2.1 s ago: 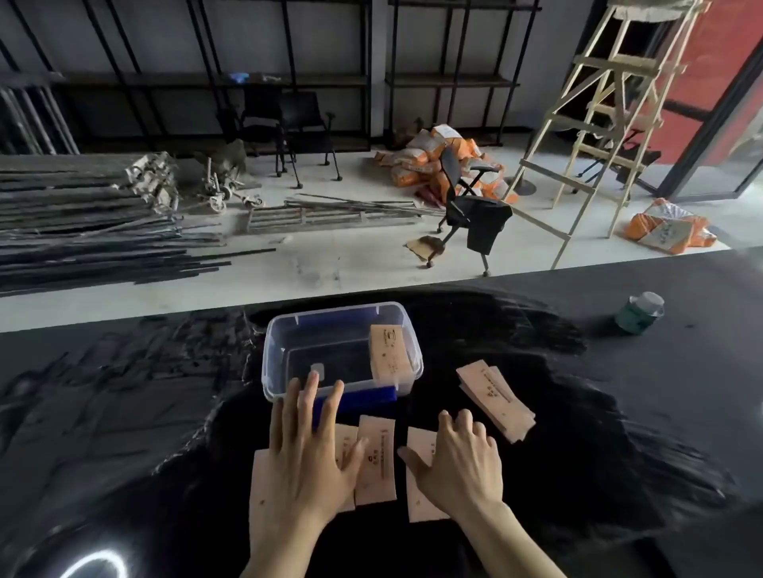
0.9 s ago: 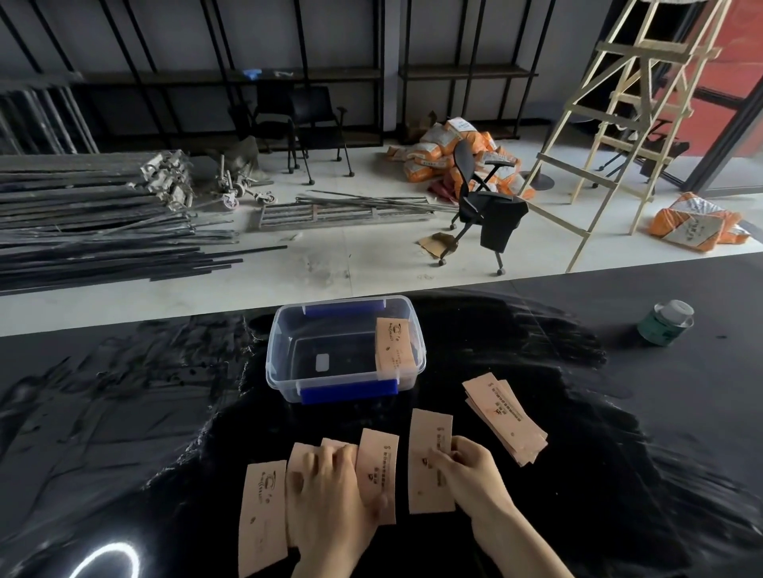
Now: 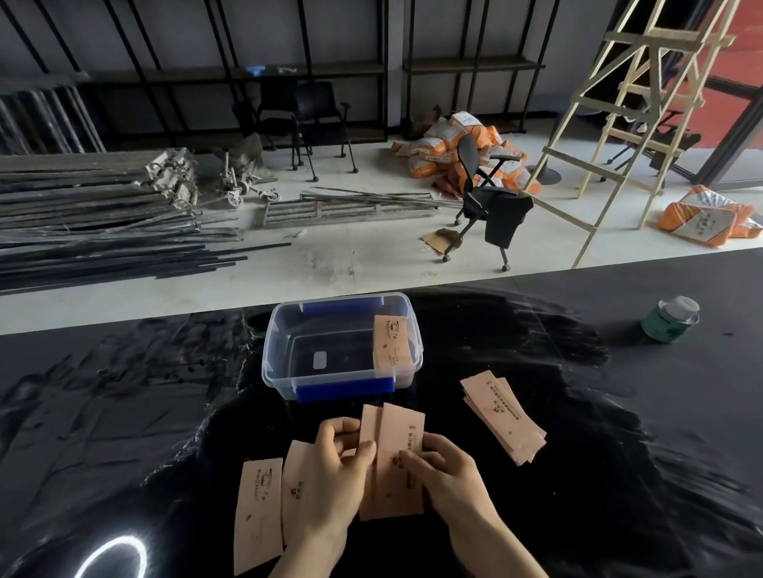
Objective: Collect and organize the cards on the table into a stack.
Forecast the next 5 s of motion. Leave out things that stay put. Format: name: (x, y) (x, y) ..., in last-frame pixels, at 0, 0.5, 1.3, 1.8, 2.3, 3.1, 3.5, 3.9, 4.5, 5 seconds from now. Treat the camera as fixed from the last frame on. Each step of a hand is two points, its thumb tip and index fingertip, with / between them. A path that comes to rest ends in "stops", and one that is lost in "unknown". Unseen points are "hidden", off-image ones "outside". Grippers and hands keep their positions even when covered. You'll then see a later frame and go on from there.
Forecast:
tan printed cards (gathered stack): (399, 460) (399, 468) (381, 466) (384, 471) (365, 467) (343, 462) (345, 455) (407, 445) (499, 405) (494, 414)
tan printed card: (298, 489) (298, 489) (287, 464) (303, 471) hidden hidden hidden hidden hidden hidden
tan printed card: (259, 514) (259, 514) (259, 514) (259, 514) (259, 514) (266, 506) (328, 409) hidden hidden hidden
fanned pile of tan cards: (504, 417) (504, 417) (504, 417) (504, 417) (504, 417) (504, 417) (504, 417) (504, 417) (510, 446) hidden
left hand: (369, 441)/(361, 428) (343, 479)/(308, 448) (335, 458)/(333, 446) (323, 467)/(313, 437) (339, 453)/(340, 438) (256, 476)/(239, 447) (308, 423)/(317, 408) (417, 454)/(402, 424) (498, 415)/(472, 406) (498, 423)/(476, 423)
right hand: (404, 454)/(403, 440) (407, 460)/(403, 447) (386, 460)/(382, 445) (391, 463)/(381, 460) (375, 457)/(362, 453) (351, 461)/(342, 451) (361, 458)/(349, 447) (419, 438)/(411, 432) (515, 407)/(507, 393) (508, 403)/(506, 405)

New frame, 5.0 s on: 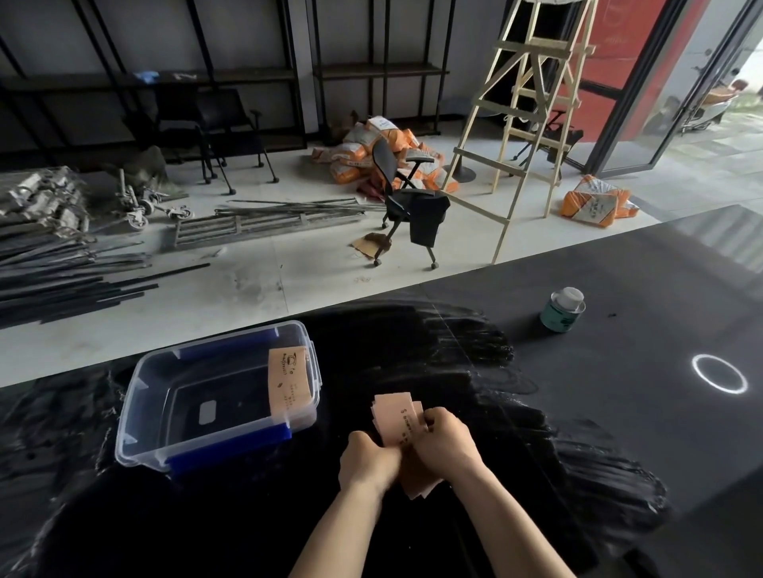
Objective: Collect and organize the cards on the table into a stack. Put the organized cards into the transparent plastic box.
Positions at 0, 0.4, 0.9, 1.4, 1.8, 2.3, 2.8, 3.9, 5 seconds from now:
tan printed cards (gathered stack): (403, 441) (398, 436) (387, 453) (385, 453) (381, 451) (380, 454) (375, 459) (353, 472) (354, 474)
left hand: (408, 450)/(388, 451) (392, 470)/(390, 426) (376, 443)/(386, 428) (356, 432)/(373, 431) (351, 428)/(373, 439) (341, 433)/(394, 439) (363, 522)/(358, 441) (331, 448)/(326, 432) (306, 453)/(322, 444)
right hand: (416, 426)/(417, 426) (419, 418)/(401, 426) (434, 419)/(378, 431) (428, 417)/(371, 435) (398, 426)/(376, 446) (404, 428)/(367, 445) (415, 422)/(364, 442) (381, 428)/(383, 442) (392, 424)/(378, 453)

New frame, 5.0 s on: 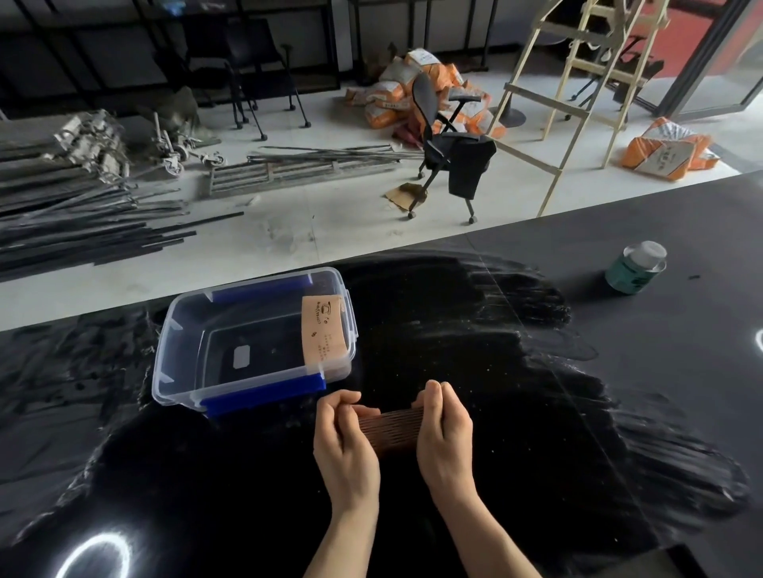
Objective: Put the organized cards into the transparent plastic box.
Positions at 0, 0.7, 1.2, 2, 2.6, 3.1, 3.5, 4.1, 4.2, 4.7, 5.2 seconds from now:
tan printed cards (gathered stack): (391, 431) (397, 436) (402, 428) (337, 389) (237, 342) (262, 373) (296, 397) (304, 403) (304, 403) (307, 403) (300, 395)
clear plastic box with blue latches: (256, 341) (256, 341) (256, 341) (256, 341) (256, 340) (272, 395) (275, 403) stops
left hand: (342, 407)/(358, 398) (405, 462)/(408, 390) (393, 445)/(405, 401) (337, 380)/(334, 369) (234, 336)/(238, 347) (258, 364)/(260, 374) (297, 396)/(265, 391) (308, 387)/(269, 381) (310, 388)/(280, 385) (287, 393)/(277, 379) (327, 374)/(325, 353)
right hand: (434, 383)/(417, 411) (436, 388)/(418, 415) (439, 377)/(412, 400) (344, 387)/(351, 363) (293, 382)/(281, 356) (315, 476)/(294, 452) (325, 494)/(310, 469) (292, 473)/(321, 404) (293, 464)/(328, 404) (294, 474)/(333, 406) (297, 477)/(330, 399)

